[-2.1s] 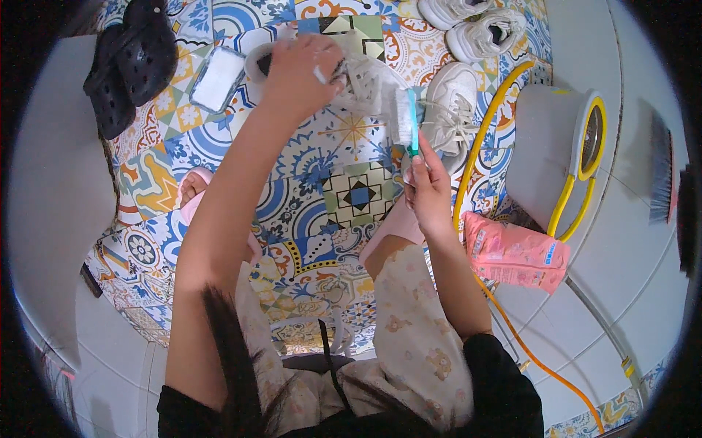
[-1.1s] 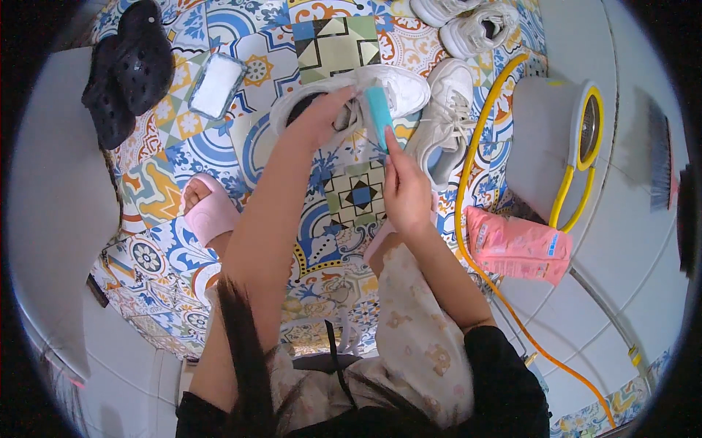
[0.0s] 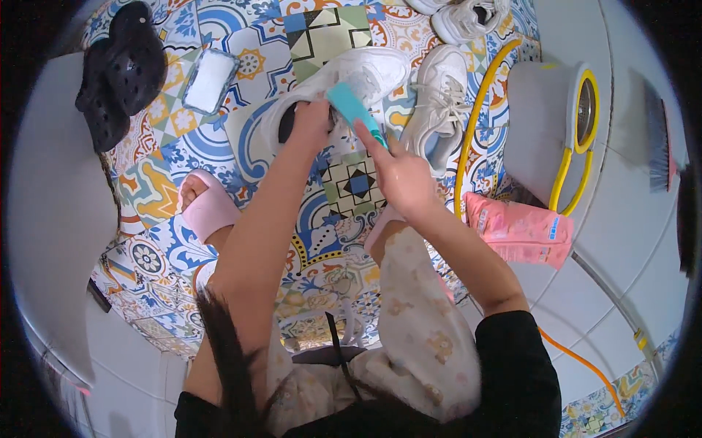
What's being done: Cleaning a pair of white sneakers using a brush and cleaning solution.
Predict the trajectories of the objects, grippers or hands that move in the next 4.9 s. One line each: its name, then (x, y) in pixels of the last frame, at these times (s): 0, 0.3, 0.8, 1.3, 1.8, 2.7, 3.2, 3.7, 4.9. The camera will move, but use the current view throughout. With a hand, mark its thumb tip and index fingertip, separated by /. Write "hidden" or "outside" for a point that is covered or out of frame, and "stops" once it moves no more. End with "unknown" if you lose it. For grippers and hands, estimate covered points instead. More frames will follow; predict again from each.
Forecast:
turquoise scrub brush: (355, 116) (376, 100) (368, 106) (361, 117) (365, 112) (358, 116) (349, 129) (395, 87) (365, 104)
left hand: (339, 89)/(331, 83) (334, 87)/(328, 82) (339, 100)/(327, 96) (342, 97)/(330, 93) (337, 99)/(328, 95) (317, 85)/(335, 82) (317, 84)/(329, 82) (323, 87)/(336, 79) (343, 103)/(338, 93)
right hand: (396, 154)/(374, 115) (403, 143)/(378, 106) (396, 148)/(380, 113) (388, 164)/(365, 130) (394, 157)/(367, 120) (392, 161)/(369, 124) (394, 165)/(367, 127) (412, 126)/(399, 93) (390, 145)/(376, 107)

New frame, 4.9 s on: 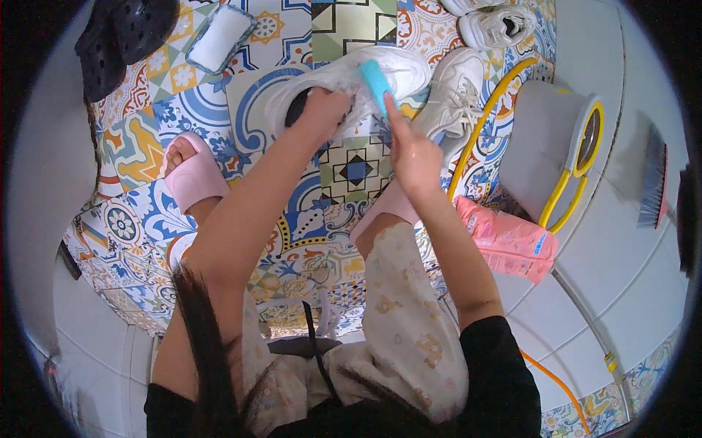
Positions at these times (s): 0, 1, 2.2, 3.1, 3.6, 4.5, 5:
turquoise scrub brush: (378, 90) (363, 97) (377, 73) (376, 91) (425, 82) (380, 81) (374, 93)
left hand: (353, 86)/(348, 75) (340, 86)/(330, 87) (347, 89)/(341, 90) (343, 79)/(345, 81) (345, 94)/(347, 95) (350, 95)/(348, 93) (348, 90)/(342, 93)
right hand: (395, 136)/(390, 95) (375, 137)/(368, 103) (396, 118)/(385, 80) (387, 135)/(378, 98) (424, 116)/(432, 90) (383, 119)/(385, 85) (380, 140)/(383, 102)

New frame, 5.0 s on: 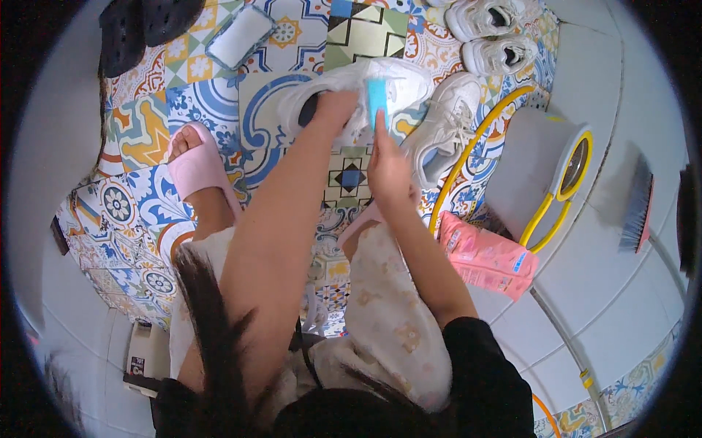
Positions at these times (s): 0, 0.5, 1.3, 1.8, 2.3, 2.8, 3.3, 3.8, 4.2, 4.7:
white sneaker with dark lining: (355, 95) (357, 93) (359, 87) (360, 89) (355, 89) (360, 90) (360, 65) (358, 84) (357, 83) (371, 64)
turquoise scrub brush: (377, 106) (387, 114) (403, 96) (374, 103) (427, 96) (365, 99) (447, 94) (437, 70) (441, 71) (432, 56)
left hand: (352, 101)/(346, 102) (357, 101)/(348, 101) (350, 56)/(359, 74) (350, 58)/(349, 79) (337, 61)/(348, 72) (347, 52)/(354, 69) (363, 96)/(364, 76) (363, 115)/(372, 90) (360, 115)/(352, 122) (363, 80)/(359, 99)
right hand: (378, 151)/(385, 116) (389, 147)/(395, 117) (404, 130)/(413, 102) (388, 153)/(380, 113) (415, 135)/(422, 98) (374, 143)/(366, 106) (436, 121)/(450, 102) (428, 107)/(443, 72) (424, 101)/(448, 74) (416, 99)/(426, 68)

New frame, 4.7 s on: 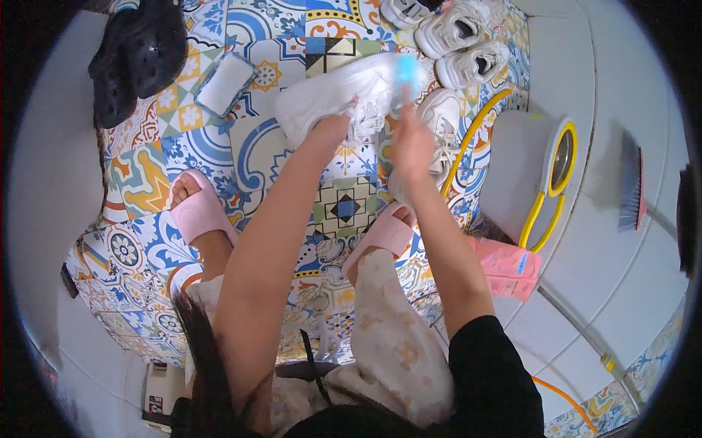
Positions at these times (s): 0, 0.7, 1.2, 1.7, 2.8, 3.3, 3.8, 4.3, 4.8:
white sneaker with dark lining: (351, 96) (357, 114) (349, 114) (338, 62) (417, 55) (451, 80) (413, 120) (400, 145) (394, 135)
turquoise scrub brush: (407, 80) (380, 90) (415, 96) (469, 110) (444, 135) (460, 156) (429, 197) (454, 165) (426, 205)
left hand: (346, 113)/(345, 131) (364, 131)/(352, 132) (362, 132)/(348, 135) (373, 77)/(340, 71) (431, 103)/(432, 72) (439, 103)/(448, 81) (426, 118)/(418, 94) (419, 178)/(424, 162) (397, 142)/(398, 132)
right hand: (398, 125)/(403, 93) (391, 143)/(381, 103) (423, 117)/(419, 98) (468, 136)/(457, 127) (426, 177)/(442, 147) (433, 196)/(458, 168) (418, 237)/(434, 209) (441, 219)/(467, 175) (425, 265)/(438, 224)

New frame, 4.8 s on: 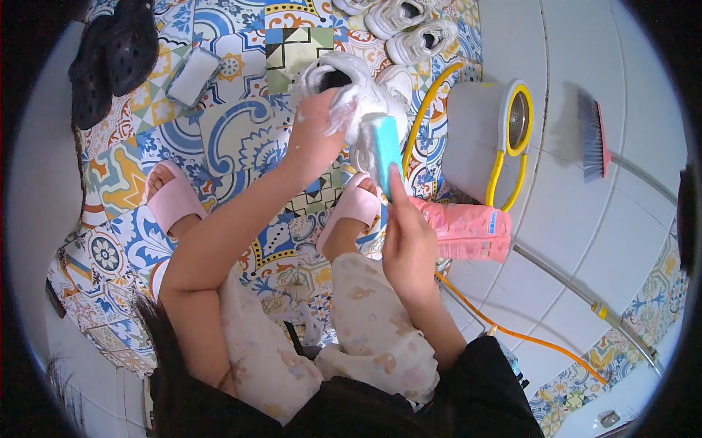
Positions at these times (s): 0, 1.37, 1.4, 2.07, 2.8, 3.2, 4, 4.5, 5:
white sneaker with dark lining: (351, 99) (339, 110) (335, 110) (332, 113) (300, 109) (285, 113) (287, 110) (284, 115) (290, 120)
turquoise scrub brush: (386, 155) (361, 122) (351, 132) (359, 83) (354, 58) (305, 111) (339, 94) (361, 84) (352, 128)
left hand: (354, 104)/(354, 96) (330, 127)/(327, 118) (326, 126)/(323, 117) (302, 107)/(298, 101) (243, 96)/(243, 94) (220, 98)/(226, 102) (225, 95)/(236, 102) (216, 91)/(226, 104) (231, 94)/(237, 110)
right hand: (394, 214)/(398, 169) (371, 162)/(371, 123) (366, 171)/(366, 132) (372, 119)/(367, 88) (367, 91)/(365, 58) (339, 150)/(317, 118) (359, 134)/(352, 95) (375, 108)/(372, 84) (364, 162)/(364, 133)

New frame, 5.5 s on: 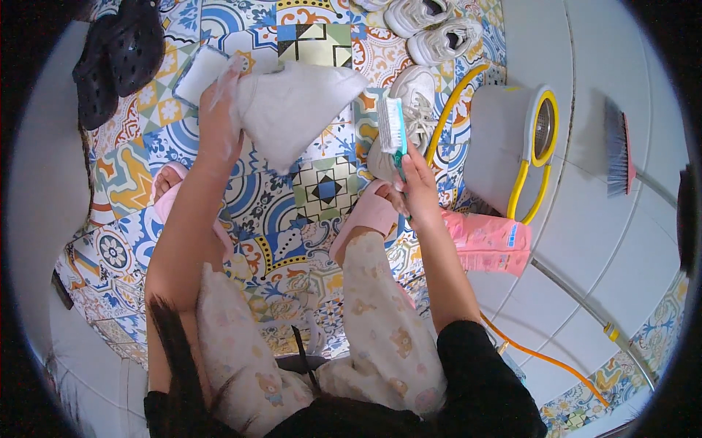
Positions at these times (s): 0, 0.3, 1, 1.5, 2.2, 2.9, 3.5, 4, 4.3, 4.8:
white sneaker with dark lining: (296, 107) (334, 105) (374, 103) (368, 105) (365, 118) (367, 142) (365, 112) (354, 125) (333, 151) (329, 153)
turquoise scrub brush: (396, 136) (440, 145) (411, 151) (390, 157) (507, 131) (464, 123) (437, 137) (414, 152) (384, 159) (374, 136)
left hand: (236, 64)/(253, 69) (295, 72)/(311, 71) (378, 122)/(383, 97) (359, 122)/(365, 95) (380, 159)/(370, 97) (390, 163)/(397, 153) (337, 82)/(360, 83) (357, 142)/(365, 106) (333, 125)/(329, 92) (336, 118)/(328, 89)
right hand: (405, 158)/(399, 138) (447, 177)/(442, 146) (408, 218)/(416, 168) (398, 219)/(402, 171) (488, 182)/(507, 144) (447, 166)/(465, 133) (424, 196)/(445, 154) (426, 224)/(439, 164) (402, 221)/(405, 166) (387, 219)/(389, 165)

